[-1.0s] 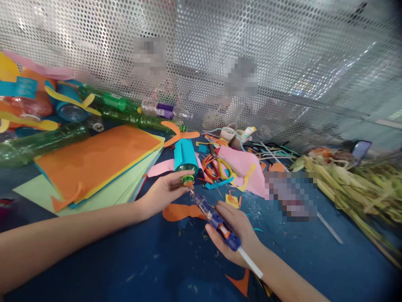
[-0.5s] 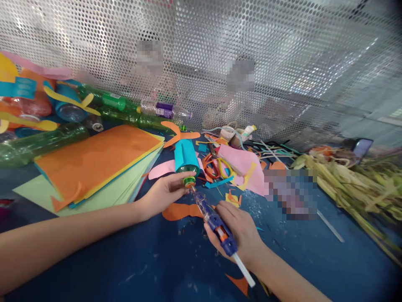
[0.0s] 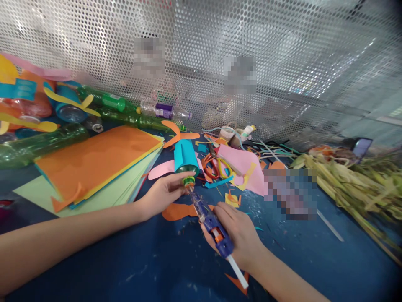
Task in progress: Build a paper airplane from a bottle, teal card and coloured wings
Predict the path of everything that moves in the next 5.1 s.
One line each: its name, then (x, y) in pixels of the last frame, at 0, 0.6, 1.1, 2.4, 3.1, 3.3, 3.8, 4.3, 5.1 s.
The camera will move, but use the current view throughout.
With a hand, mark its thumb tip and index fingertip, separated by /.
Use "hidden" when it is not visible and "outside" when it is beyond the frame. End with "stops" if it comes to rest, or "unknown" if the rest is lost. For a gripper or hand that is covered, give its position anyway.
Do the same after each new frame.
blue hot glue gun: (214, 228) (214, 228) (239, 209) (223, 212) (245, 201) (235, 201) (238, 207) stops
orange paper propeller: (184, 211) (184, 211) (184, 211) (184, 211) (184, 211) (184, 211) (189, 211) (189, 195) (192, 190)
left hand: (188, 191)/(195, 175) (187, 190)/(195, 174) (185, 186)/(193, 171) (186, 206)/(195, 172) (184, 202)/(194, 172) (183, 194)/(194, 171) (182, 190)/(193, 171) (182, 183)/(197, 177) (192, 194)/(199, 180)
right hand: (207, 224)/(212, 224) (208, 224)/(212, 225) (226, 215)/(232, 226) (217, 219)/(225, 237) (233, 208)/(235, 205) (237, 213)/(242, 204) (202, 216)/(201, 215) (198, 196)/(199, 197) (199, 189)/(200, 192)

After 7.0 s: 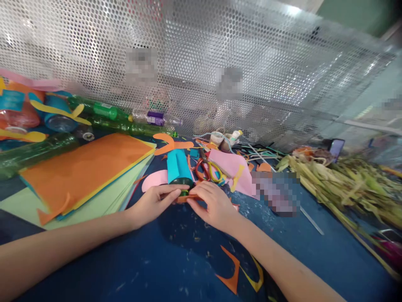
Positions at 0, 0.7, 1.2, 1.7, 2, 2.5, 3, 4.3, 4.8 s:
bottle airplane with teal body and pink wings: (179, 167) (179, 167) (191, 171) (193, 169) (190, 174) (188, 170) stops
orange paper propeller: (185, 198) (185, 197) (188, 208) (171, 195) (161, 193) (157, 184) hidden (161, 159) (159, 163)
left hand: (181, 192)/(188, 188) (176, 206)/(189, 187) (185, 203)/(191, 197) (171, 184)/(177, 185) (161, 185)/(165, 187) (156, 176)/(166, 167) (163, 180)/(173, 157) (173, 191)/(180, 186) unknown
right hand: (188, 200)/(189, 198) (227, 199)/(232, 201) (246, 223)/(241, 212) (255, 210)/(246, 201) (223, 207)/(223, 208) (190, 219)/(181, 207) (188, 225)/(178, 213) (215, 197)/(214, 201) (228, 169)/(229, 166)

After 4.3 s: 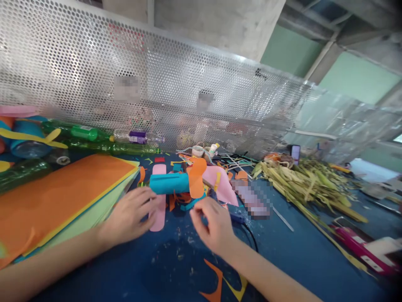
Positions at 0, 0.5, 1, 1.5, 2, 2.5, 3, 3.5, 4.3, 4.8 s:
orange paper propeller: (141, 178) (140, 182) (139, 186) stops
beige pen: hidden hidden hidden (183, 189) (165, 213) (175, 211) (174, 211) (183, 213) (191, 203) (191, 202)
right hand: (194, 209)/(194, 213) (209, 180)/(210, 178) unknown

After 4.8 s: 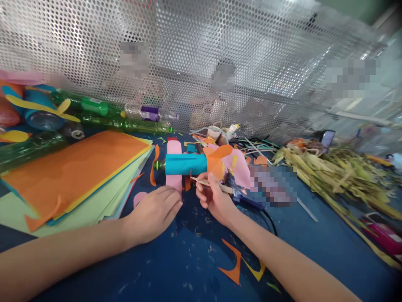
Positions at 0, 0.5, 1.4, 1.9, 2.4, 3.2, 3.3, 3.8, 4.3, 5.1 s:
beige pen: (212, 185) (206, 188) (203, 189) (203, 191) (203, 191) (198, 195) (198, 194) (193, 204) (194, 200) (196, 189)
left hand: (180, 204)/(181, 205) (182, 208)/(180, 209) (182, 208)/(180, 210) (180, 208)/(180, 212) (183, 215)/(185, 219) (181, 223)/(184, 226) (181, 225)/(183, 227) (174, 211)/(181, 214) (166, 189)/(169, 194) (175, 216)/(175, 202)
right hand: (208, 173)/(201, 180) (197, 206)/(199, 185) (192, 204)/(194, 186) (190, 208)/(195, 189) (189, 206)/(193, 190) (188, 189)/(190, 190) (188, 189)/(187, 190) (181, 201)/(180, 195) (184, 196)/(185, 191) (189, 182)/(190, 190)

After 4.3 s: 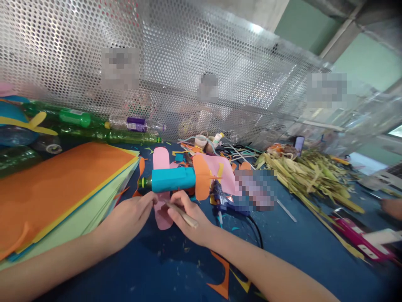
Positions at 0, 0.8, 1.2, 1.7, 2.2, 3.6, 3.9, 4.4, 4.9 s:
beige pen: (182, 213) (183, 201) (178, 205) (183, 205) (181, 209) (183, 208) (179, 208) (182, 202) (182, 202)
left hand: (153, 204)/(156, 209) (162, 233)/(163, 216) (163, 235)/(163, 220) (162, 234)/(163, 219) (163, 235)/(164, 220) (164, 234)/(159, 208) (163, 234)/(159, 209) (162, 230)/(161, 207) (161, 227)/(159, 211)
right hand: (171, 210)/(172, 205) (176, 195)/(178, 202) (169, 200)/(176, 205) (175, 198)/(182, 206) (173, 203)/(181, 210) (176, 203)/(183, 208) (169, 204)/(176, 208) (174, 197)/(180, 202) (175, 196)/(181, 203)

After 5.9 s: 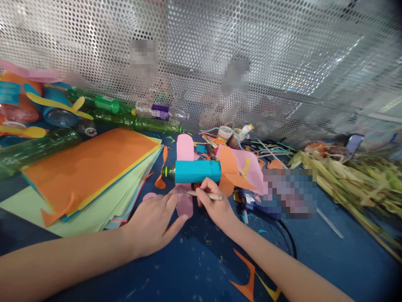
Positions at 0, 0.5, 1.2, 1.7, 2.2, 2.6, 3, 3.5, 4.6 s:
left hand: (184, 216)/(180, 201) (184, 216)/(181, 201) (184, 215)/(181, 200) (175, 211)/(177, 207) stops

